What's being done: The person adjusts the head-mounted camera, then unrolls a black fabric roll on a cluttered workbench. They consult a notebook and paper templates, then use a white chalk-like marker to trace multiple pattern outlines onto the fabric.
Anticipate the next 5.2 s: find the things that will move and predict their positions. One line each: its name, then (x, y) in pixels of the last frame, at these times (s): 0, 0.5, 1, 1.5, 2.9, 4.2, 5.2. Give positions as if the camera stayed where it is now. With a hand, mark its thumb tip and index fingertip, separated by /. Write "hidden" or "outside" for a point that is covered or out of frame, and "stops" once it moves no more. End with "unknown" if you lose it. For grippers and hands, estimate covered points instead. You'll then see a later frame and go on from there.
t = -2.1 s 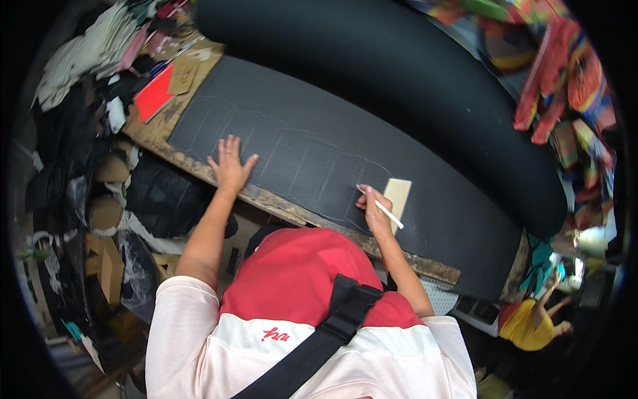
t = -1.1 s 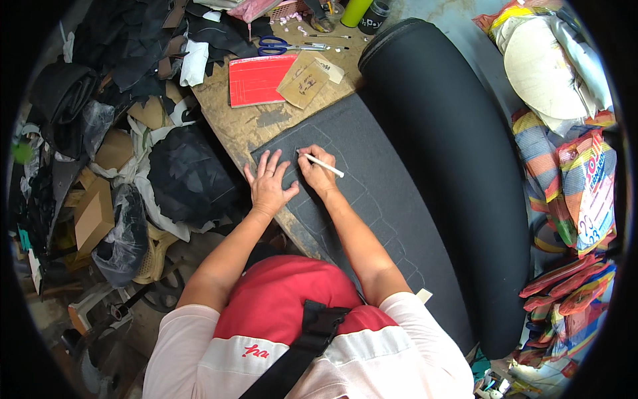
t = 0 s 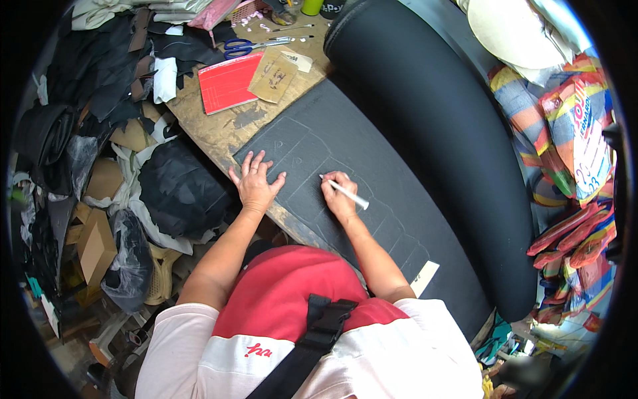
white marking pen: (344, 192) (351, 199) (371, 221) (382, 240) (398, 272) (432, 299) (423, 302)
left hand: (282, 175)/(269, 167) (279, 175)/(267, 166) (275, 173)/(264, 163) (271, 169)/(260, 160) (348, 229)/(345, 206) (362, 236)/(363, 208) (415, 286)/(428, 271)
right hand: (322, 181)/(323, 178) (332, 191)/(334, 190) (353, 206)/(353, 204) (370, 226)/(371, 222) (394, 258)/(395, 257) (426, 284)/(425, 282) (419, 289)/(428, 284)

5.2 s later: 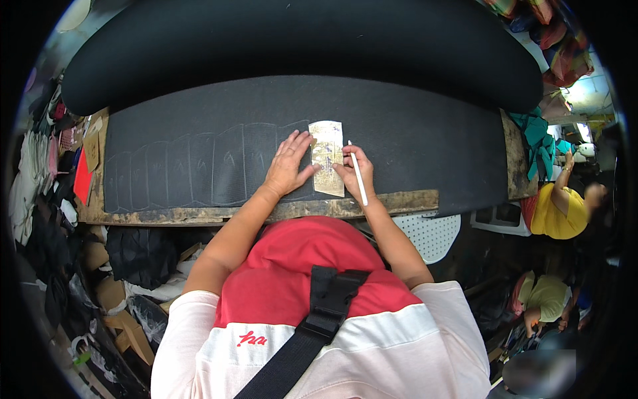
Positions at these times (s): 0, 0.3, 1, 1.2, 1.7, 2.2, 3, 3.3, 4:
white marking pen: (358, 174) (360, 162) (356, 129) (357, 195) (369, 211) (394, 198) (381, 176) (374, 124) (391, 214)
cream paper pattern template: (327, 159) (327, 158) (327, 157) (327, 157) (329, 158) (332, 158) (359, 157) stops
left hand: (316, 165)/(313, 139) (322, 180)/(316, 144) (322, 178)/(316, 144) (321, 178)/(315, 145) (317, 177)/(315, 139) (322, 151)/(325, 120) (351, 186)/(350, 149) stops
right hand: (335, 164)/(342, 150) (346, 138)/(347, 128) (342, 129)/(345, 131) (343, 182)/(346, 185) (346, 200)/(348, 197) (371, 181)/(367, 185) (375, 161)/(375, 150) (353, 125)/(352, 125) (378, 197)/(379, 195)

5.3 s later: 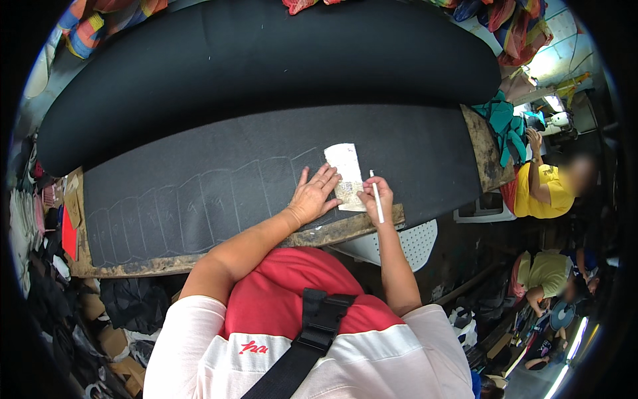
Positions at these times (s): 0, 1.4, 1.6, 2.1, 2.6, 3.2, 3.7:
white marking pen: (377, 197) (374, 217) (380, 220) (367, 199) (342, 195) (308, 199) (285, 195)
cream paper pattern template: (346, 177) (342, 179) (343, 179) (195, 180) (148, 211) stops
left hand: (339, 203)/(340, 178) (336, 201)/(335, 173) (336, 200)/(335, 172) (203, 199)/(184, 183) (160, 220)/(141, 217) (162, 219)/(143, 217) (165, 217)/(145, 216)
right hand: (357, 194)/(365, 183) (354, 216)/(354, 216) (372, 211)/(372, 209) (353, 188)/(352, 185) (326, 190)/(327, 189) (291, 189)/(291, 187) (264, 192)/(265, 191)

